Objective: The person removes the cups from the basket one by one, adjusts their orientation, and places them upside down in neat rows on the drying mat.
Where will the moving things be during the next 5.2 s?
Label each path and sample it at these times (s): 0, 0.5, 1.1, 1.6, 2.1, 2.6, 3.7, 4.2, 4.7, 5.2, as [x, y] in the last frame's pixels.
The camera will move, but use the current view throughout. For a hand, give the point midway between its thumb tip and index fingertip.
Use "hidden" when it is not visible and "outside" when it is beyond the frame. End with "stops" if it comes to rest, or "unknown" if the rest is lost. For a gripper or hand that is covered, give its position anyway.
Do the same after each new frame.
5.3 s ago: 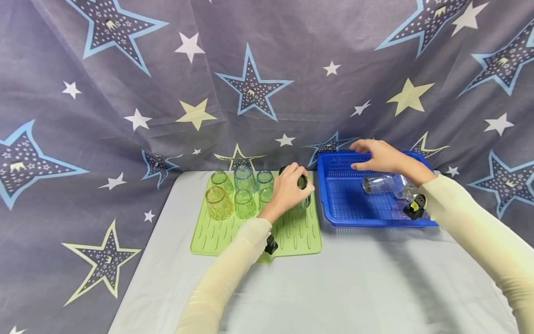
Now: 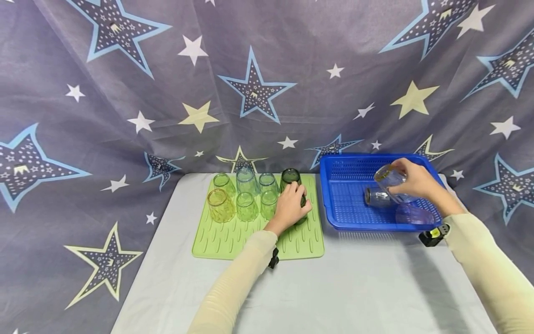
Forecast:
amber translucent cup: [393, 183] [380, 178] [368, 173] [359, 172] [353, 174] [346, 174] [335, 179] [326, 182] [322, 183] [322, 183]
left hand: [299, 198] [299, 198] [299, 197] [299, 197] [299, 198] [300, 197] [305, 176] [313, 169] [320, 169] [321, 171]
right hand: [382, 178] [372, 175] [361, 169] [354, 167] [348, 169] [341, 170] [329, 173] [320, 175] [316, 179] [314, 180]

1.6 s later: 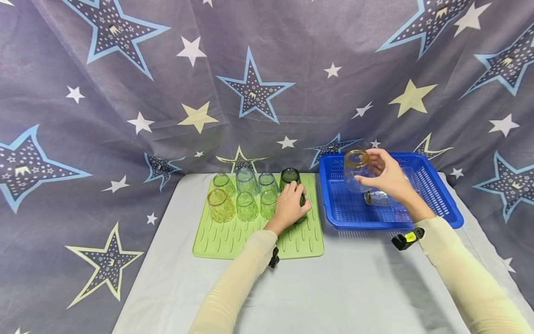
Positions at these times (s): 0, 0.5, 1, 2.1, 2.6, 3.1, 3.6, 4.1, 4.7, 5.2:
amber translucent cup: [358, 171] [352, 172] [345, 173] [334, 178] [325, 181] [321, 182] [320, 183] [319, 181] [315, 181] [295, 179]
left hand: [299, 197] [299, 197] [299, 197] [304, 175] [312, 168] [319, 168] [320, 170] [319, 167] [313, 167] [292, 163]
right hand: [353, 166] [347, 168] [340, 169] [327, 172] [319, 174] [315, 178] [312, 179] [311, 177] [309, 176] [318, 168]

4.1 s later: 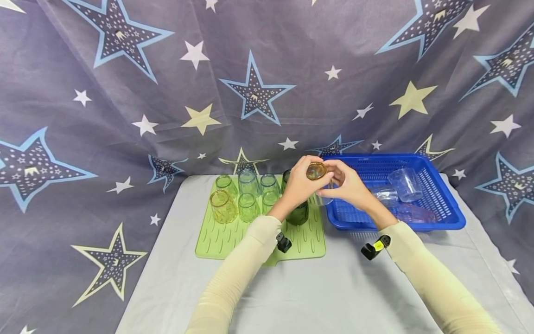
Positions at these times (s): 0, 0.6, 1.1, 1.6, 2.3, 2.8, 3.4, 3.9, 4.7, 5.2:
amber translucent cup: [320, 182] [316, 182] [296, 180] [270, 179] [239, 188] [229, 199] [228, 207] [225, 212] [225, 225] [223, 225]
left hand: [320, 168] [314, 168] [293, 164] [267, 164] [235, 172] [225, 184] [225, 193] [222, 199] [224, 213] [222, 212]
right hand: [312, 178] [310, 177] [319, 168] [332, 162] [349, 161] [358, 169] [363, 185] [367, 189] [374, 195] [374, 196]

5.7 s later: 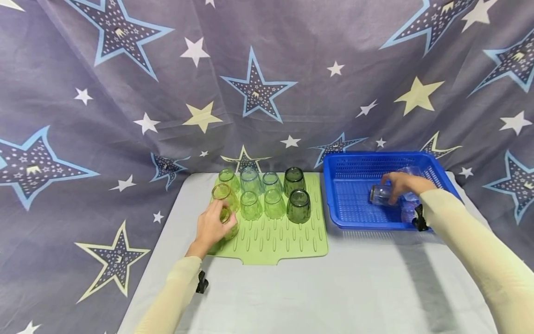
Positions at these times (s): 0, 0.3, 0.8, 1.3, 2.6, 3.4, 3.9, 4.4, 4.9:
pale tan translucent cup: [384, 195] [382, 194] [380, 193] [380, 193] [378, 187] [374, 174] [372, 167] [361, 161] [349, 162]
left hand: [224, 210] [224, 210] [224, 211] [224, 211] [225, 211] [224, 209] [225, 207] [234, 192] [257, 174]
right hand: [379, 194] [378, 195] [374, 194] [374, 195] [369, 187] [365, 170] [364, 163] [355, 159] [342, 159]

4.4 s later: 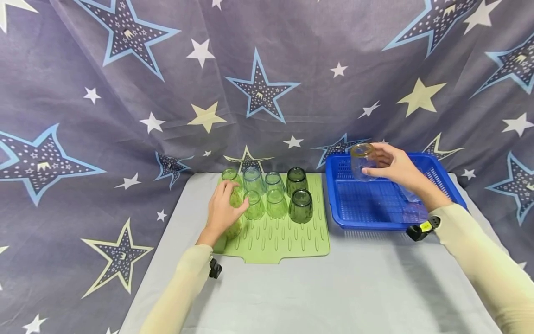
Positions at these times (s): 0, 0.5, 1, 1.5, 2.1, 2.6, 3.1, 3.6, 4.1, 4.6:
pale tan translucent cup: [363, 161] [351, 161] [338, 163] [323, 169] [317, 173] [315, 173] [313, 174] [309, 176] [294, 183] [277, 195]
left hand: [237, 191] [261, 174] [285, 162] [298, 157] [314, 160] [315, 161] [314, 162] [310, 165] [293, 171] [277, 181]
right hand: [357, 159] [345, 159] [330, 161] [317, 165] [313, 171] [309, 173] [308, 173] [304, 176] [307, 174] [328, 177]

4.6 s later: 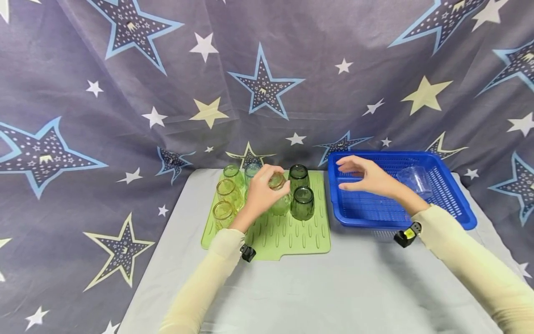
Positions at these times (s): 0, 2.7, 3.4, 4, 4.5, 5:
pale tan translucent cup: [279, 192] [256, 221] stops
pink translucent cup: hidden hidden [418, 211] [408, 208] [412, 208] [406, 200]
left hand: [279, 178] [256, 215] stops

